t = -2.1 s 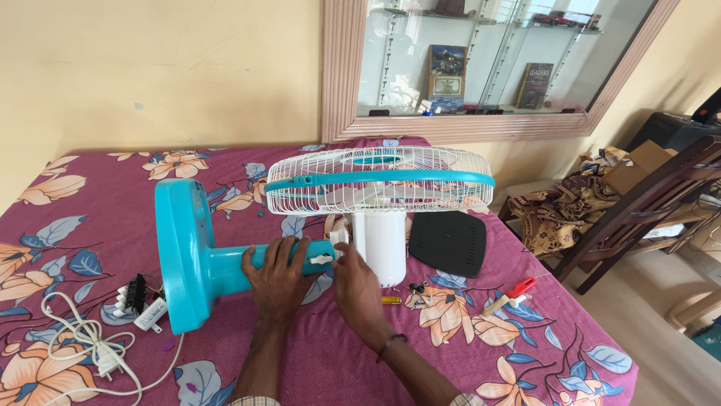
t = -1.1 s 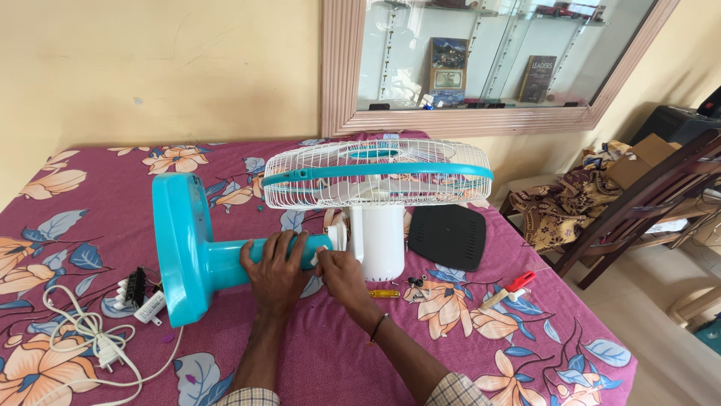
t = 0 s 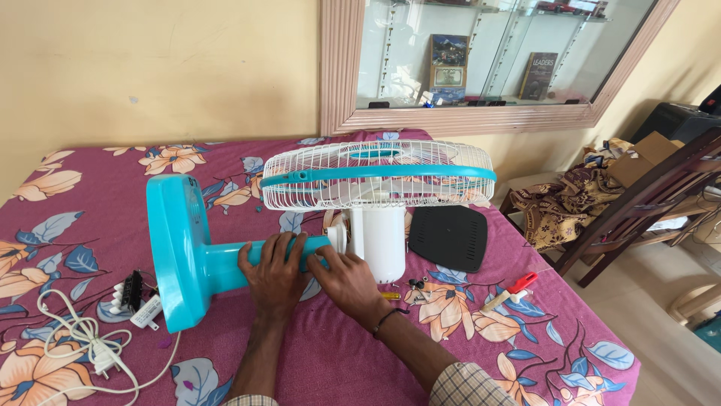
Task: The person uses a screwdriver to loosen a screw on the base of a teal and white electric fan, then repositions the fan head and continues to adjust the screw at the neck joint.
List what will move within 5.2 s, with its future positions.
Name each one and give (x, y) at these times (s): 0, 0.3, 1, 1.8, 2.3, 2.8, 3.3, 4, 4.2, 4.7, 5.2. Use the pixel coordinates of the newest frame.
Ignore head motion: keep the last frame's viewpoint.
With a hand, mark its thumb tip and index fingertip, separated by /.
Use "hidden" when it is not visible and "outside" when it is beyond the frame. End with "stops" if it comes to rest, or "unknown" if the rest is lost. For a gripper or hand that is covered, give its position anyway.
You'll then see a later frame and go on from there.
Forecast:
left hand: (311, 261)/(302, 236) (317, 258)/(302, 236) (318, 262)/(302, 235) (318, 256)/(303, 235) (319, 266)/(300, 236) (316, 266)/(299, 236) (316, 262)/(301, 236) (319, 267)/(297, 230) (312, 265)/(296, 229) (304, 272)/(288, 227) (305, 270)/(289, 232)
right hand: (318, 269)/(312, 258) (307, 255)/(318, 253) (308, 256)/(326, 257) (319, 247)/(320, 265) (328, 264)/(312, 243) (324, 265)/(315, 248) (308, 258)/(327, 257) (318, 267)/(327, 241) (308, 266)/(324, 252) (304, 256)/(323, 252) (303, 256)/(329, 259)

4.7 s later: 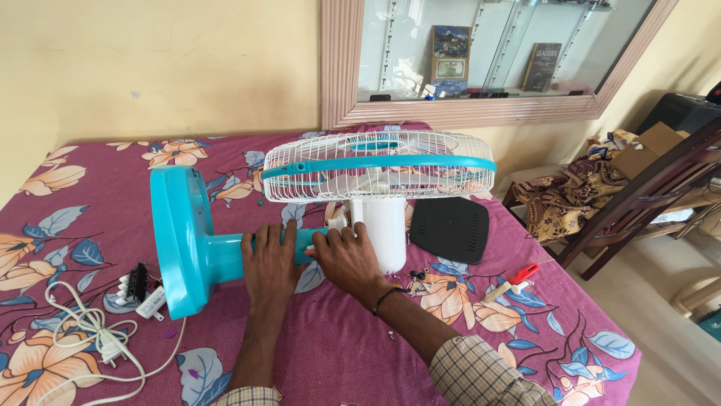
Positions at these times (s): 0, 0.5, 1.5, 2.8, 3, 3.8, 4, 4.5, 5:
left hand: (307, 265)/(290, 220) (307, 263)/(290, 225) (305, 260)/(288, 223) (310, 265)/(288, 222) (308, 262)/(288, 221) (337, 269)/(327, 260) (368, 293)/(366, 279) (360, 277)/(367, 270) (350, 269)/(355, 262)
right hand: (306, 249)/(325, 245) (305, 249)/(331, 252) (309, 258)/(326, 251) (339, 260)/(353, 274) (377, 255)/(386, 270) (447, 264)/(449, 263) (451, 267)/(451, 264) (418, 275)/(416, 261) (416, 264)/(416, 257)

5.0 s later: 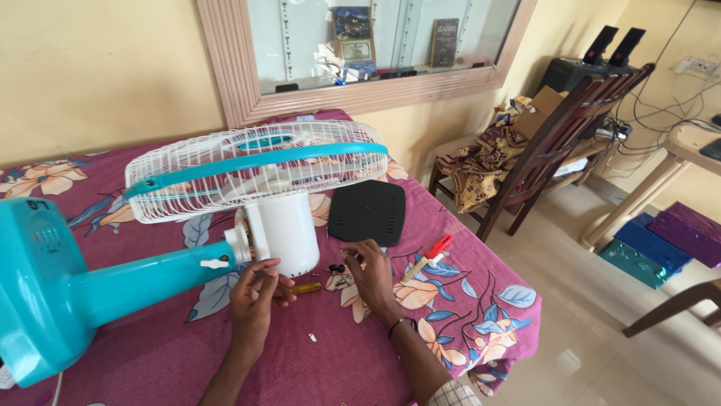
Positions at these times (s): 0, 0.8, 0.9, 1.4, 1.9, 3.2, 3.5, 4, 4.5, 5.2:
white plastic wing knob: (214, 263) (214, 263) (214, 263) (214, 263) (214, 263) (216, 258) (216, 257) (218, 260) (220, 261) (228, 258)
small metal screw: (344, 253) (262, 256) (262, 256) (249, 273) hidden hidden hidden hidden hidden hidden
left hand: (274, 274)/(280, 265) (253, 260)/(268, 264) (254, 259)/(267, 263) (244, 275)/(255, 276) (230, 270)/(238, 265) (198, 259)/(231, 252) (193, 256)/(230, 249) (187, 255)/(230, 251) (203, 253)/(218, 251) (212, 250)/(225, 254)
right hand: (343, 255)/(343, 247) (265, 262)/(261, 249) (265, 264)/(261, 249) (279, 265)/(273, 252) (266, 271)/(262, 261) (221, 263)/(241, 257) (221, 259)/(244, 259) (221, 262)/(248, 266) (219, 263)/(248, 271) (228, 263)/(251, 272)

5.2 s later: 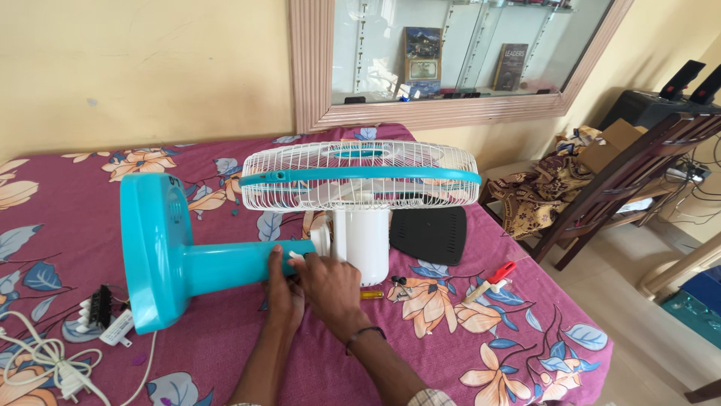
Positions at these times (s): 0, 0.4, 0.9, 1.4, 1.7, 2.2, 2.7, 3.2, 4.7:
right hand: (293, 261)/(311, 272) (288, 266)/(310, 268) (289, 258)/(309, 276) (328, 266)/(338, 275) (326, 270)/(333, 277) (318, 277)/(317, 270) (324, 274)/(322, 271) (314, 286)/(314, 280) (314, 290)/(313, 284)

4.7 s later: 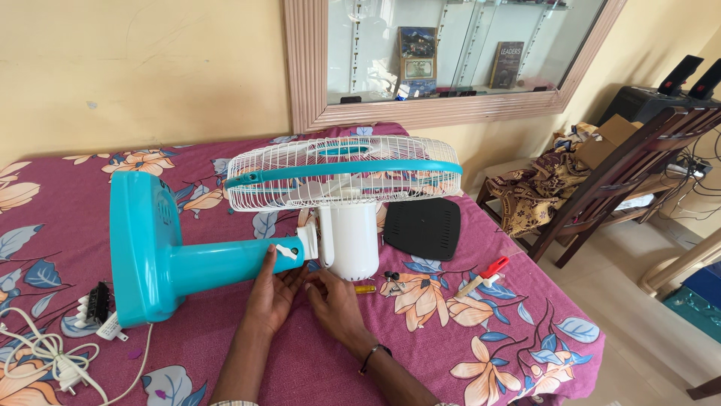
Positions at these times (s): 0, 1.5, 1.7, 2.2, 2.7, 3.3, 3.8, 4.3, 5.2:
yellow-handled screwdriver: (363, 289) (363, 289) (363, 289) (363, 289) (363, 289) (363, 289) (363, 289) (343, 291) (338, 272)
right hand: (310, 286)/(309, 281) (308, 280)/(308, 262) (309, 278)/(308, 263) (310, 279)/(308, 266) (313, 278)/(310, 266) (320, 280)/(318, 270) (321, 282)/(317, 274) (364, 299)/(363, 287) (357, 275)/(351, 267)

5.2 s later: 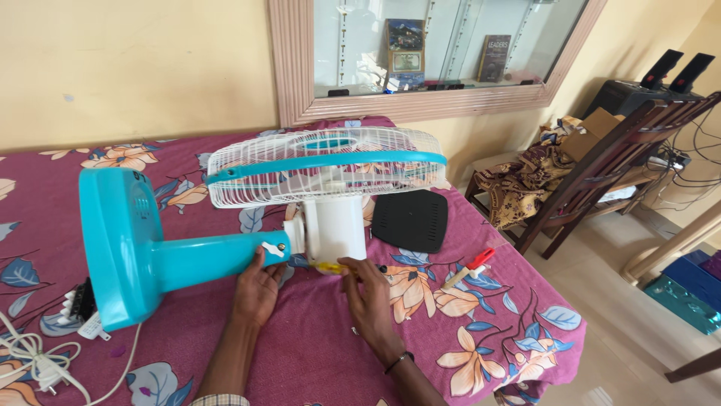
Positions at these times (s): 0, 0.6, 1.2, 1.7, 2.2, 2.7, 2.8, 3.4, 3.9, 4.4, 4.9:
yellow-handled screwdriver: (326, 266) (330, 252) (312, 255) (305, 255) (329, 243) (311, 254) (311, 254) (305, 255) (301, 265) (303, 260) (320, 243)
right hand: (345, 269)/(340, 261) (336, 260)/(340, 250) (320, 264)/(322, 252) (302, 261)/(319, 263) (338, 252)/(339, 241) (329, 265)/(325, 252) (329, 265)/(325, 252) (305, 262)/(320, 266) (296, 277)/(317, 247) (303, 271)/(315, 261) (333, 250)/(333, 245)

